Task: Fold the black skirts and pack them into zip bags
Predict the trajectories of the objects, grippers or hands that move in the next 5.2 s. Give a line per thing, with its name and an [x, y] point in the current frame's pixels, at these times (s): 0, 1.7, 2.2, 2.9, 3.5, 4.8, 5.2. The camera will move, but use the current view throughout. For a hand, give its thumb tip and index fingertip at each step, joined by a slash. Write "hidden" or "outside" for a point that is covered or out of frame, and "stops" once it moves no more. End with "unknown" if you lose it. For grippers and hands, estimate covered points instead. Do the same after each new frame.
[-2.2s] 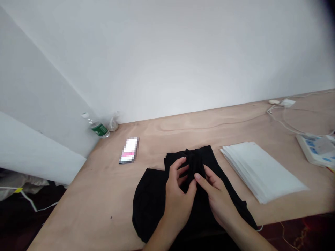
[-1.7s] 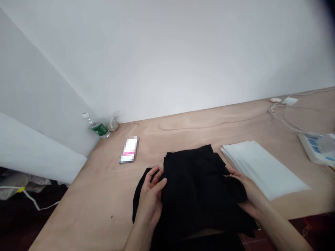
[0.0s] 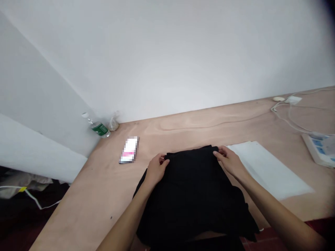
black skirt: [188, 190] [189, 196] [185, 196] stops
left hand: [168, 161]/[169, 159] [142, 242]/[151, 244] [137, 206]/[133, 201] [173, 221]/[156, 187] [178, 166]/[174, 155] [165, 190]/[159, 174] [144, 186]/[137, 181]
right hand: [215, 153]/[214, 153] [261, 223]/[257, 228] [201, 218]/[197, 189] [198, 213]/[198, 182] [193, 160]/[198, 149] [192, 190]/[193, 170] [201, 185]/[204, 168]

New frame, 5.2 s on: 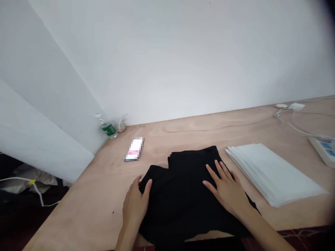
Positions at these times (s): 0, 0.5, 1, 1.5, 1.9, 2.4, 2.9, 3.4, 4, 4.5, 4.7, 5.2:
black skirt: [187, 194] [188, 194] [187, 194] [187, 194] [187, 194] [187, 194] [188, 193] [190, 191] [191, 192] [192, 199] stops
left hand: [148, 179]/[140, 176] [149, 175]/[146, 181] [184, 202]/[179, 178] [185, 199]/[179, 176] [182, 164]/[183, 155] [176, 162]/[175, 154] [167, 160]/[167, 156] [167, 153]/[166, 149] [169, 161]/[170, 161] [171, 181]/[178, 178] [173, 180]/[179, 177] [147, 239]/[151, 234]
right hand: [205, 182]/[207, 166] [202, 182]/[205, 166] [199, 228]/[193, 190] [223, 226]/[211, 190] [184, 164]/[183, 154] [197, 156]/[207, 147] [200, 156]/[209, 147] [210, 150]/[208, 144] [222, 158]/[217, 155] [227, 176]/[216, 171] [224, 173]/[214, 169] [257, 240]/[247, 232]

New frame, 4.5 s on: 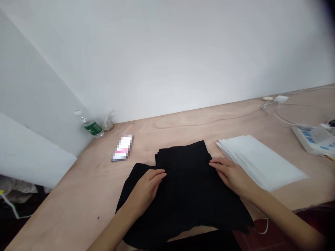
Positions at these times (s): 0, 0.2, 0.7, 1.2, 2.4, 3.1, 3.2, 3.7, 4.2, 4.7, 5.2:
black skirt: [183, 197] [184, 197] [183, 197] [181, 194] [175, 181] [178, 181] [185, 180] [184, 178] [176, 179] [182, 171] [183, 178]
left hand: [161, 179]/[168, 176] [163, 179]/[169, 174] [135, 244]/[138, 239] [136, 200]/[133, 205] [129, 187]/[122, 179] [142, 182]/[137, 172] [165, 184]/[169, 176] [167, 185]/[158, 174] [149, 179]/[133, 168] [179, 191]/[186, 181] [177, 198]/[188, 197]
right hand: [219, 169]/[207, 165] [215, 167]/[206, 163] [248, 231]/[238, 224] [233, 206]/[234, 209] [158, 224]/[154, 192] [166, 200]/[163, 181] [179, 181]/[176, 170] [192, 177]/[187, 166] [201, 179]/[200, 167] [198, 167]/[198, 173] [198, 182]/[196, 172]

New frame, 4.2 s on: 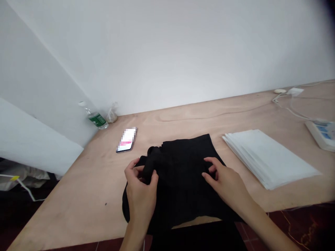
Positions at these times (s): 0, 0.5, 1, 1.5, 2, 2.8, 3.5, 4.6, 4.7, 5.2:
black skirt: [181, 171] [187, 163] [188, 170] [186, 170] [186, 170] [186, 170] [185, 172] [211, 164] [211, 166] [196, 164]
frosted zip bag with logo: [271, 157] [271, 157] [271, 157] [271, 157] [271, 157] [181, 150] [171, 143] [186, 150] [192, 151] [194, 160]
left hand: [154, 169]/[138, 159] [184, 182]/[191, 173] [181, 188]/[193, 189] [193, 179]/[189, 161] [196, 181]/[188, 160] [175, 170]/[182, 160] [164, 170]/[170, 153] [184, 178]/[198, 154] [186, 180]/[203, 157] [187, 183]/[199, 173]
right hand: [205, 172]/[205, 160] [204, 159]/[203, 166] [203, 174]/[201, 164] [188, 172]/[184, 157] [214, 160]/[217, 145] [196, 171]/[185, 162] [188, 158]/[193, 151] [210, 158]/[207, 151] [209, 158]/[204, 152] [201, 162]/[194, 157]

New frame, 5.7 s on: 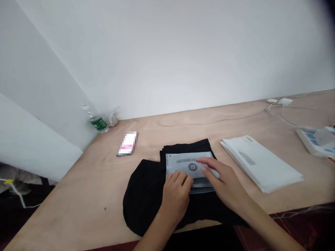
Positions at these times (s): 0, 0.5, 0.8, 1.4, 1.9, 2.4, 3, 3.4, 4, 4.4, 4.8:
black skirt: [191, 169] [192, 169] [191, 174] [191, 174] [191, 174] [191, 174] [191, 174] [190, 180] [198, 118] [203, 128] [205, 128]
black skirt: [196, 202] [196, 202] [196, 202] [196, 202] [196, 202] [196, 202] [196, 202] [196, 202] [196, 202] [196, 202] [185, 186]
frosted zip bag with logo: [192, 170] [194, 172] [193, 172] [193, 173] [192, 175] [191, 176] [190, 177] [191, 178] [200, 118] [204, 128] [205, 128]
left hand: [188, 181]/[191, 186] [176, 190]/[178, 193] [162, 192]/[168, 189] [162, 190]/[166, 193] [159, 195]/[163, 196] [200, 182]/[191, 162] [193, 187]/[180, 162] [181, 186]/[174, 162] [171, 177]/[168, 162] [174, 177]/[174, 167] [166, 146]/[165, 145]
right hand: [200, 169]/[194, 163] [178, 186]/[181, 160] [179, 190]/[179, 164] [179, 195]/[174, 197] [230, 194]/[223, 192] [191, 179]/[189, 161] [189, 181]/[195, 159] [195, 199]/[189, 184] [209, 115]/[211, 116] [209, 135]/[208, 134] [203, 142]/[203, 139]

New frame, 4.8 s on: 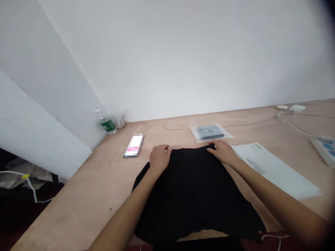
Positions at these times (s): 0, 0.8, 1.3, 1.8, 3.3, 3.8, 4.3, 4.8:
black skirt: [191, 191] [193, 196] [192, 198] [190, 201] [186, 183] [192, 181] [193, 180] [186, 178]
left hand: [171, 150]/[170, 149] [168, 173]/[173, 170] [168, 178]/[172, 174] [145, 231]/[147, 234] [132, 192]/[129, 189] [164, 179]/[161, 170] [177, 186]/[167, 174] [162, 175]/[145, 163]
right hand: [209, 148]/[208, 144] [229, 172]/[221, 171] [225, 177]/[216, 169] [255, 222]/[250, 220] [179, 207]/[172, 190] [184, 195]/[180, 173] [208, 190]/[191, 176] [210, 188]/[202, 180]

